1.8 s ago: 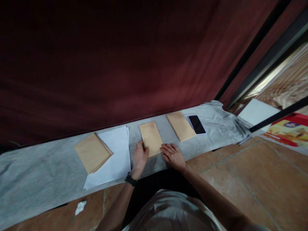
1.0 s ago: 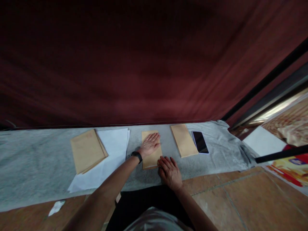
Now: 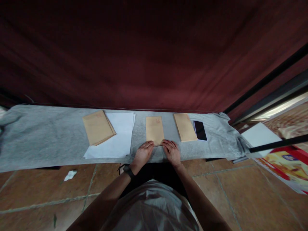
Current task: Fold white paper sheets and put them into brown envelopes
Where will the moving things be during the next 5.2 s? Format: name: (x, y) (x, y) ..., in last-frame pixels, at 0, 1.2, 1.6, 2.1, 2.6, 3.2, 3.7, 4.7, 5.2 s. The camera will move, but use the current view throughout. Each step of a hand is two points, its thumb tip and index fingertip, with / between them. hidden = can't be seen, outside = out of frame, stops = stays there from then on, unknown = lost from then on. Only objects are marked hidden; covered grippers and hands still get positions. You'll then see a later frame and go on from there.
brown envelope: (155, 131) (155, 131) (155, 131) (155, 129) (155, 134) (155, 129) (155, 130) (163, 124) (158, 133)
left hand: (153, 148)/(155, 146) (151, 153)/(154, 146) (159, 154)/(161, 145) (159, 142)/(162, 136) (161, 125)/(162, 120) (159, 144)/(161, 138) (155, 153)/(157, 145) (162, 139)/(160, 132) (154, 145)/(152, 136)
right hand: (164, 147)/(161, 144) (162, 153)/(160, 145) (163, 153)/(160, 145) (163, 152)/(160, 145) (163, 152)/(160, 144) (163, 152)/(160, 145) (161, 153)/(158, 145) (166, 141)/(162, 141) (164, 146)/(159, 149)

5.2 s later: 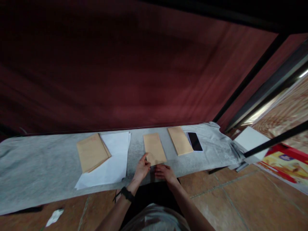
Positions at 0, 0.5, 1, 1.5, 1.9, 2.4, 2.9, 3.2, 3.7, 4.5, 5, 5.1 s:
left hand: (151, 163)/(149, 153) (154, 158)/(155, 151) (159, 141)/(159, 135) (159, 160)/(162, 152) (157, 178)/(157, 163) (152, 181)/(153, 166) (153, 177)/(153, 164) (158, 161)/(157, 152) (162, 148)/(161, 140) (156, 179)/(156, 164) stops
right hand: (161, 162)/(156, 167) (158, 172)/(155, 163) (158, 171)/(155, 162) (157, 173)/(155, 165) (158, 173)/(156, 163) (161, 171)/(159, 162) (161, 174)/(158, 164) (161, 173)/(158, 163) (160, 172)/(158, 163) (163, 169)/(161, 161) (160, 161)/(162, 160) (159, 162)/(161, 162)

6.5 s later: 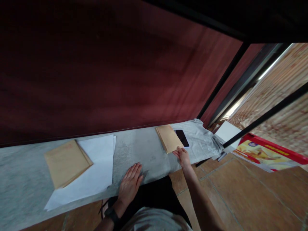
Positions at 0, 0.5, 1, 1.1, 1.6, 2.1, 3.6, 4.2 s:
white paper sheet: (93, 169) (93, 169) (93, 169) (93, 169) (94, 168) (94, 167) (137, 159) (138, 154)
left hand: (141, 177)/(142, 166) (144, 178)/(143, 167) (143, 178)/(144, 168) (144, 179)/(144, 168) (117, 180)/(111, 170) (103, 178)/(107, 170) (134, 172)/(131, 163) (140, 163)/(139, 153)
right hand: (177, 146)/(180, 150) (176, 147)/(177, 151) (175, 146)/(176, 152) (176, 146)/(176, 152) (171, 156)/(170, 158) (171, 158)/(169, 158) (154, 161)/(152, 156) (145, 160)/(142, 154)

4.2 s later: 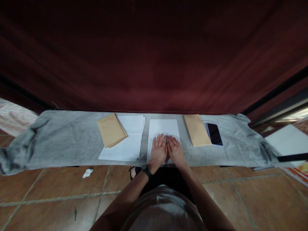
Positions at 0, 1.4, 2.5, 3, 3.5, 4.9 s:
left hand: (165, 146)/(165, 138) (152, 134)/(151, 130) (153, 134)/(152, 135) (151, 135)/(152, 132) (171, 163)/(173, 152) (151, 141)/(148, 147)
right hand: (170, 145)/(167, 139) (178, 140)/(178, 134) unknown

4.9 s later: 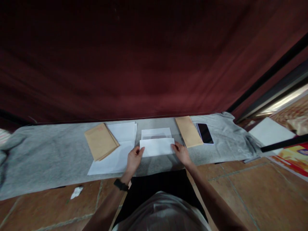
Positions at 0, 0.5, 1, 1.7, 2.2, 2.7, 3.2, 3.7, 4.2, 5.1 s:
white paper sheet: (157, 144) (157, 140) stops
left hand: (143, 148)/(142, 155) (143, 141)/(143, 145) (143, 137)/(142, 140) (143, 136)/(141, 137) (158, 143)/(156, 136) (155, 145)/(156, 137) (156, 143)/(156, 135) (158, 140)/(157, 133) (149, 137)/(144, 130) (144, 143)/(143, 143)
right hand: (172, 145)/(172, 147) (171, 140)/(172, 141) (170, 135)/(171, 135) (157, 144)/(159, 136) (160, 144)/(159, 136) (152, 137)/(151, 133) (166, 134)/(168, 128) (161, 145)/(160, 138) (160, 144)/(160, 136) (163, 143)/(161, 137)

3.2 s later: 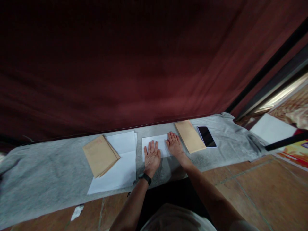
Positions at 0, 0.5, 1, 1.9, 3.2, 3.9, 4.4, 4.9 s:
white paper sheet: (158, 146) (159, 146) (158, 147) (157, 146) (158, 153) (159, 155) stops
left hand: (158, 151)/(157, 143) (160, 148)/(159, 140) (150, 145)/(145, 139) (145, 153)/(144, 153) (174, 154)/(173, 148) (154, 153)/(153, 145) (150, 172)/(156, 163) (146, 173)/(155, 165)
right hand: (167, 141)/(169, 134) (163, 153)/(161, 145) (162, 152)/(161, 144) (165, 151)/(163, 144) (171, 170)/(164, 162) (172, 170)/(164, 162) (173, 169)/(165, 163) (174, 169)/(168, 166)

